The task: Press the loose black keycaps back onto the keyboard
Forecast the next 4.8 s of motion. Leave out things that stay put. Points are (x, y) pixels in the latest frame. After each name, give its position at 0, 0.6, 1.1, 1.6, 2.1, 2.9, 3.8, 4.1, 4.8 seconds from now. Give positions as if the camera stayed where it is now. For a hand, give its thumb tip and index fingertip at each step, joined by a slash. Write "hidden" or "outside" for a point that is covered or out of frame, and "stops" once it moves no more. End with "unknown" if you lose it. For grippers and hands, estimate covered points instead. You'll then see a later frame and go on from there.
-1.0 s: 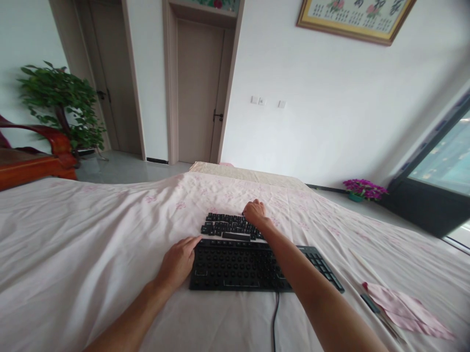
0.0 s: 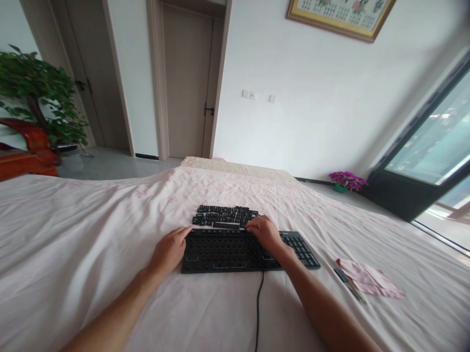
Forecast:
black keycap: hidden hidden hidden hidden hidden hidden (236, 206) (237, 210) (251, 231)
right hand: (249, 226)/(246, 228) (245, 230)/(243, 232) (245, 230)/(243, 234) (244, 230)/(243, 234) (247, 239)/(241, 235) (244, 208)/(240, 208) (236, 203)/(236, 204) (238, 209)/(237, 209) (253, 228)/(250, 232)

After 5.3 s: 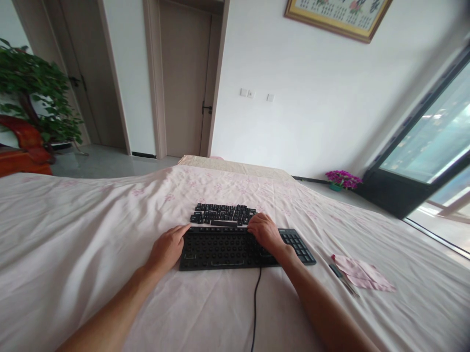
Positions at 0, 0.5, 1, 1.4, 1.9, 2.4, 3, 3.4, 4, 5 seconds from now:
black keycap: hidden hidden hidden hidden (239, 205) (237, 203) (251, 218) (254, 228) stops
right hand: (250, 229)/(248, 233) (251, 230)/(247, 234) (259, 237)/(247, 235) (251, 208)/(243, 207) (244, 205)/(239, 206) (239, 201)/(238, 203) (255, 220)/(251, 218) (258, 229)/(253, 228) stops

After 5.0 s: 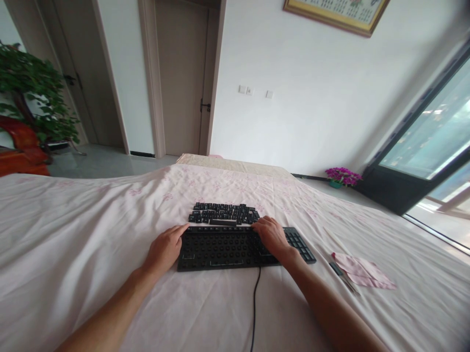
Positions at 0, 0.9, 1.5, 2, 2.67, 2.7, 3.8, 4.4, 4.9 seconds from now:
black keycap: hidden hidden hidden hidden (240, 204) (240, 204) (236, 203) (237, 201) (261, 225)
right hand: (255, 228)/(252, 230) (255, 230)/(252, 230) (262, 234)/(250, 231) (249, 203)/(243, 203) (243, 202)/(244, 202) (243, 202)/(244, 202) (241, 202)/(238, 203) (240, 200)/(238, 200) (264, 225)/(260, 223)

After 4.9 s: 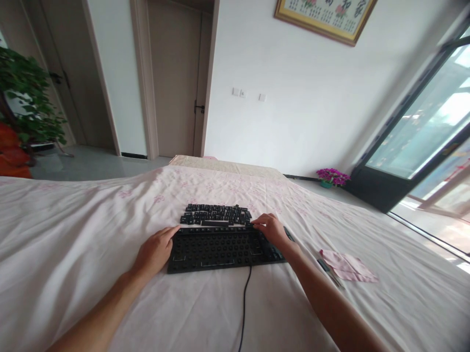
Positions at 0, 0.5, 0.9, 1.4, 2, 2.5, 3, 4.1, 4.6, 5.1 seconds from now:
black keycap: (236, 205) (236, 205) (236, 205) (236, 205) (236, 205) (236, 205) (236, 204) (253, 223) (252, 227) (252, 228)
right hand: (255, 224)/(252, 223) (251, 227)/(247, 226) (252, 230)/(246, 228) (252, 228)/(249, 232) (251, 236)/(247, 234) (252, 210)/(242, 208) (242, 204)/(237, 204) (256, 223)/(252, 222) (255, 227)/(252, 229) (257, 230)/(252, 231)

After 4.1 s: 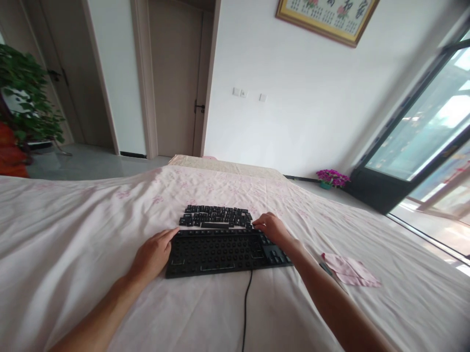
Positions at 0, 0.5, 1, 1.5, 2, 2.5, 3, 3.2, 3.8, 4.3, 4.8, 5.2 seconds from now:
left hand: (167, 242)/(179, 228) (167, 242)/(180, 228) (167, 242)/(179, 228) (167, 242)/(180, 228) (179, 246)/(187, 232) (197, 247)/(201, 236) (218, 254)/(215, 233) (218, 257)/(218, 235) (189, 259)/(190, 235) (183, 253)/(180, 235) stops
right hand: (257, 225)/(253, 224) (256, 229)/(253, 231) (258, 233)/(253, 234) (256, 240)/(251, 230) (293, 237)/(289, 231) (289, 240)/(287, 233) (273, 248)/(275, 234) (260, 260)/(259, 240) (287, 242)/(285, 232) (289, 241)/(290, 234) stops

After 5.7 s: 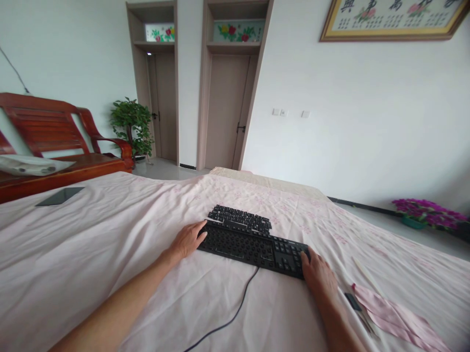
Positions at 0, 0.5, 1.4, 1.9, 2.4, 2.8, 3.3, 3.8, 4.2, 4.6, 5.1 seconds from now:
black keycap: hidden (214, 203) (215, 202) (215, 203) (211, 203) (199, 217) stops
left hand: (206, 232)/(208, 221) (205, 231)/(208, 220) (199, 229)/(204, 218) (199, 228)/(203, 218) (195, 222)/(205, 217) (197, 221)/(204, 219) (195, 224)/(204, 220) stops
right hand: (305, 253)/(309, 247) (309, 252)/(315, 245) (220, 202)/(217, 203) (218, 202)/(218, 202) (214, 203)/(214, 202) (205, 222)/(203, 222) (202, 221)/(201, 225) stops

